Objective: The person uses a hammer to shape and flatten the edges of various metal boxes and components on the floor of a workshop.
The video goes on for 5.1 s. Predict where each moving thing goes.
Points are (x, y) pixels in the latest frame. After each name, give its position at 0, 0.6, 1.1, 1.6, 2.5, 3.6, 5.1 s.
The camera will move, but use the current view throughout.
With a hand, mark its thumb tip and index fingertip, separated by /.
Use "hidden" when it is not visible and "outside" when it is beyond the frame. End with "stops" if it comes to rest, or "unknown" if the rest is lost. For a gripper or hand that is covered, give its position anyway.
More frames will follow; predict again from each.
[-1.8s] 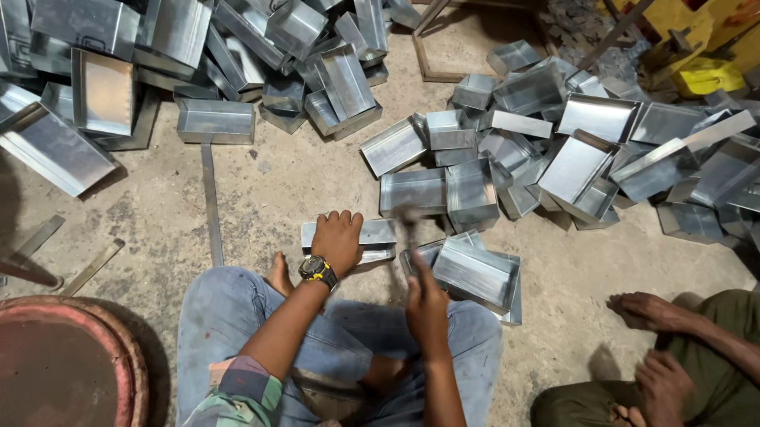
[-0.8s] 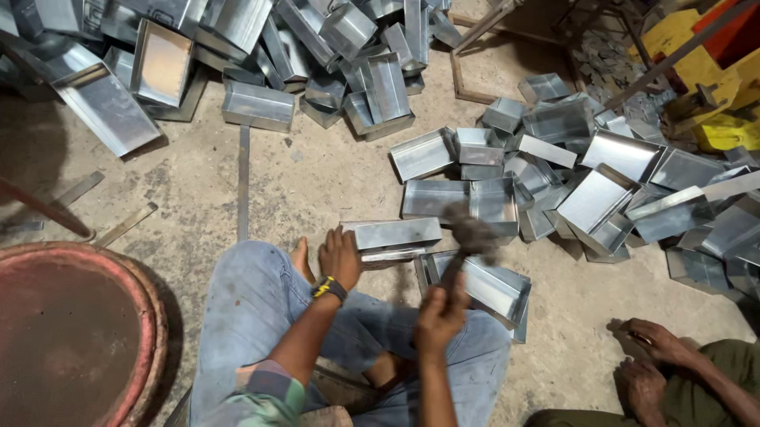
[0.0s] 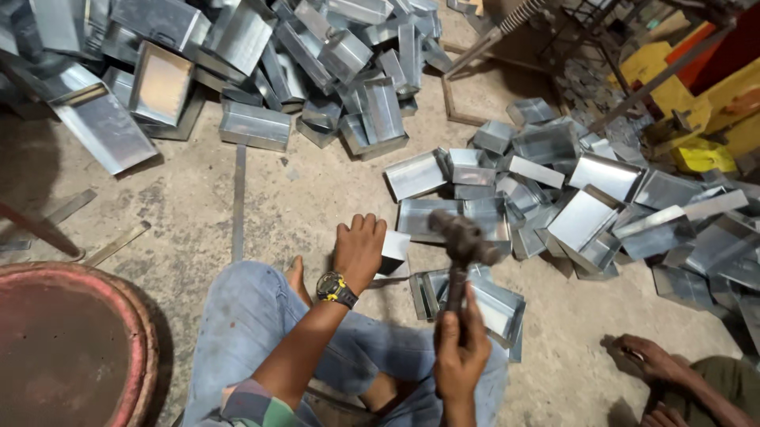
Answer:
ball-peen hammer: (460, 268) (450, 280) (576, 302) (456, 272) (472, 289) (488, 303) (511, 281)
open sheet-metal box: (380, 250) (384, 250) (368, 249) (364, 250) (385, 256) hidden hidden
open sheet-metal box: (489, 308) (489, 308) (489, 308) (489, 308) (489, 308) (489, 308) (386, 239)
left hand: (376, 241)/(377, 234) (354, 249)/(355, 227) (373, 250)/(375, 242) (372, 251)/(373, 242) (363, 235)/(368, 244) (386, 245)/(375, 229) (393, 240)/(377, 210)
right hand: (449, 317)/(468, 288) (445, 318)/(458, 295) (511, 321)/(549, 317) (444, 315)/(459, 292) (458, 316)/(472, 300) (466, 325)/(483, 312) (482, 320)/(508, 302)

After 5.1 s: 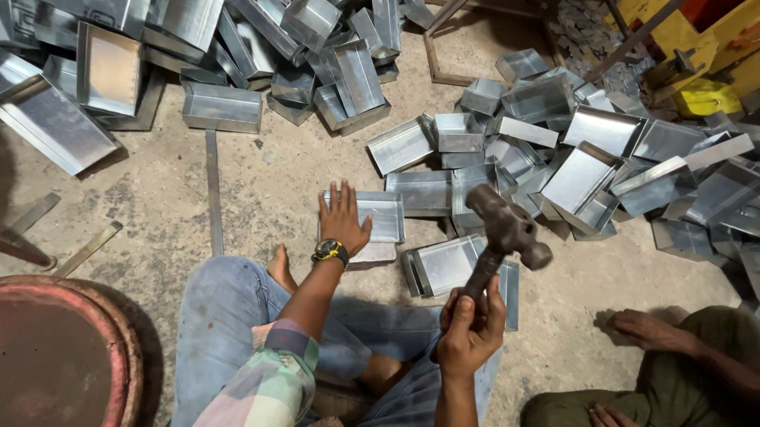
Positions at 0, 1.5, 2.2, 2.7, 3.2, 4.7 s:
ball-peen hammer: (492, 255) (411, 242) (474, 255) (443, 246) (411, 243) (415, 250)
open sheet-metal box: (362, 217) (355, 245) (360, 217) (355, 219) (356, 246) (354, 232)
left hand: (370, 217)/(350, 187) (363, 258)/(343, 222) (373, 228)/(355, 190) (369, 237)/(361, 208) (369, 259)/(355, 233) (357, 238)/(358, 226)
right hand: (464, 300)/(490, 277) (413, 274)/(419, 250) (454, 298)/(475, 275) (436, 288)/(449, 265) (410, 277)/(417, 253) (414, 289)/(428, 259)

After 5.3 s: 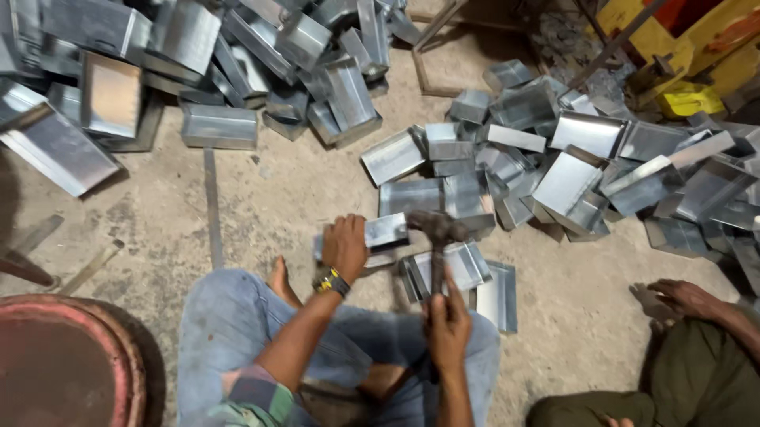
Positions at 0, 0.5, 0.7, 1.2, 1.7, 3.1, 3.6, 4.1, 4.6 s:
ball-peen hammer: (437, 253) (418, 237) (403, 246) (416, 255) (464, 267) (400, 252) (370, 250) (372, 249) (402, 243)
open sheet-metal box: (362, 236) (402, 241) (401, 242) (394, 237) (373, 253) (380, 239) (382, 235) stops
left hand: (363, 249)/(362, 230) (372, 258)/(366, 240) (374, 257)/(364, 238) (369, 259)/(362, 241) (374, 249)/(376, 238) (354, 255)/(345, 237) stops
right hand: (437, 299)/(450, 271) (414, 281)/(424, 250) (413, 290)/(417, 256) (417, 302)/(427, 274) (452, 310)/(470, 285) (402, 300)/(412, 271) (378, 290)/(380, 259) (385, 296)/(384, 268) (401, 287)/(411, 259)

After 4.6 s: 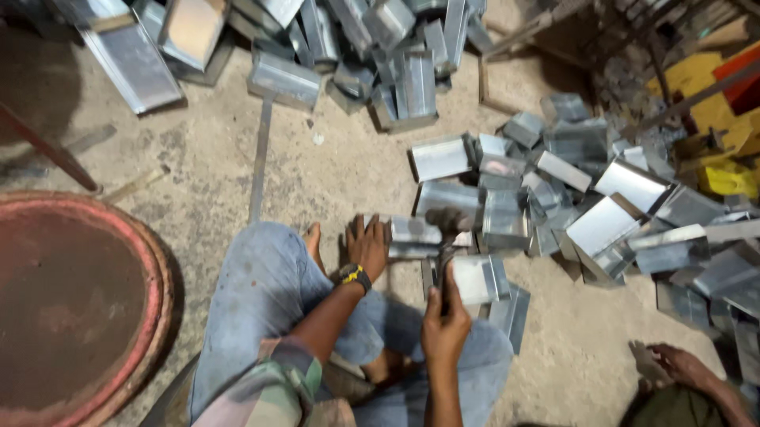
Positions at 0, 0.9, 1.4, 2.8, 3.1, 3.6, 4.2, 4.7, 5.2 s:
ball-peen hammer: (446, 248) (557, 269) (447, 256) (475, 278) (519, 295) (526, 269) (456, 277) (462, 279) (466, 290)
open sheet-metal box: (416, 232) (422, 241) (420, 240) (417, 245) (419, 247) (391, 241) (380, 267) outside hidden
left hand: (385, 248)/(379, 227) (393, 253)/(391, 230) (388, 244)/(387, 226) (398, 248)/(404, 221) (389, 244)/(397, 228) (390, 239)/(394, 228) (374, 261)/(362, 251) (382, 69)/(356, 61) (366, 217)/(356, 216)
right hand: (435, 290)/(452, 266) (544, 305)/(530, 289) (439, 291)/(453, 268) (460, 321)/(480, 298) (491, 335)/(521, 316) (489, 306)/(520, 289) (441, 307)/(459, 290) (445, 301)/(467, 288) (445, 313)/(463, 300)

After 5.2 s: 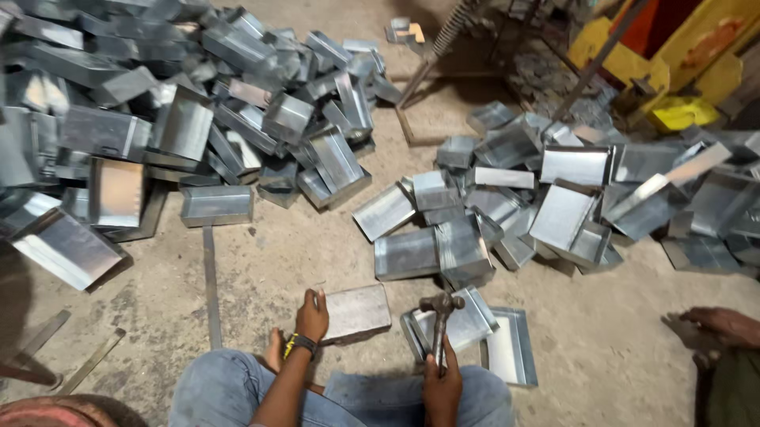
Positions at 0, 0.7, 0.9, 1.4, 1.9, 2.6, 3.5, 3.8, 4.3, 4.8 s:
ball-peen hammer: (441, 324) (481, 326) (495, 333) (446, 309) (423, 299) (436, 303) (399, 289) (426, 309) (437, 297) (408, 306)
open sheet-metal box: (463, 250) (460, 247) (461, 252) (332, 301) (341, 289) (347, 286) (346, 315) (345, 315) (343, 283) (346, 284)
left hand: (321, 289)/(315, 291) (454, 283)/(454, 266) (449, 295)/(450, 286) (380, 322)/(370, 313) (359, 295)/(341, 262) (362, 298)/(345, 262) (364, 328)/(346, 285) (350, 298)/(342, 284) (357, 298)/(337, 256) (356, 294)/(336, 251)
right hand: (427, 357)/(442, 336) (448, 354)/(472, 338) (465, 361)/(492, 349) (429, 348)/(449, 329) (420, 350)/(432, 323) (426, 356)/(443, 331) (401, 333)/(406, 309) (423, 345)/(433, 320) (430, 346)/(444, 320) (408, 340)/(415, 314)

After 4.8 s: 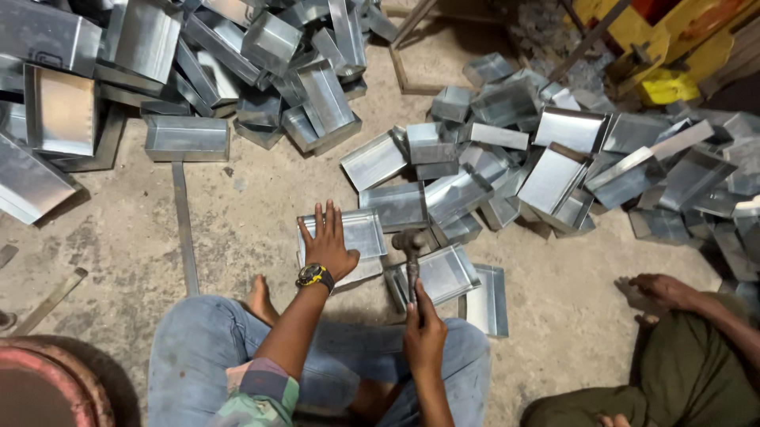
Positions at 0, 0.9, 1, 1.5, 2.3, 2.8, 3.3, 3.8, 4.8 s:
ball-peen hammer: (412, 263) (422, 274) (437, 262) (439, 248) (431, 265) (422, 268) (474, 242) (403, 242) (440, 267)
open sheet-metal box: (342, 237) (336, 253) (334, 246) (332, 257) (331, 253) (329, 253) (376, 240) (382, 238) (342, 260)
left hand: (352, 248)/(333, 202) (334, 241)/(336, 237) (336, 244)/(337, 237) (341, 267)/(336, 245) (334, 261)/(335, 244) (332, 259)/(333, 245) (351, 263)/(343, 242) (360, 266)/(345, 241) (345, 254)/(347, 248)
right hand: (410, 297)/(419, 272) (422, 311)/(434, 288) (430, 308)/(443, 283) (424, 287)/(436, 259) (426, 317)/(436, 291) (417, 317)/(427, 292) (454, 312)/(480, 277) (416, 300)/(418, 265) (429, 322)/(446, 294)

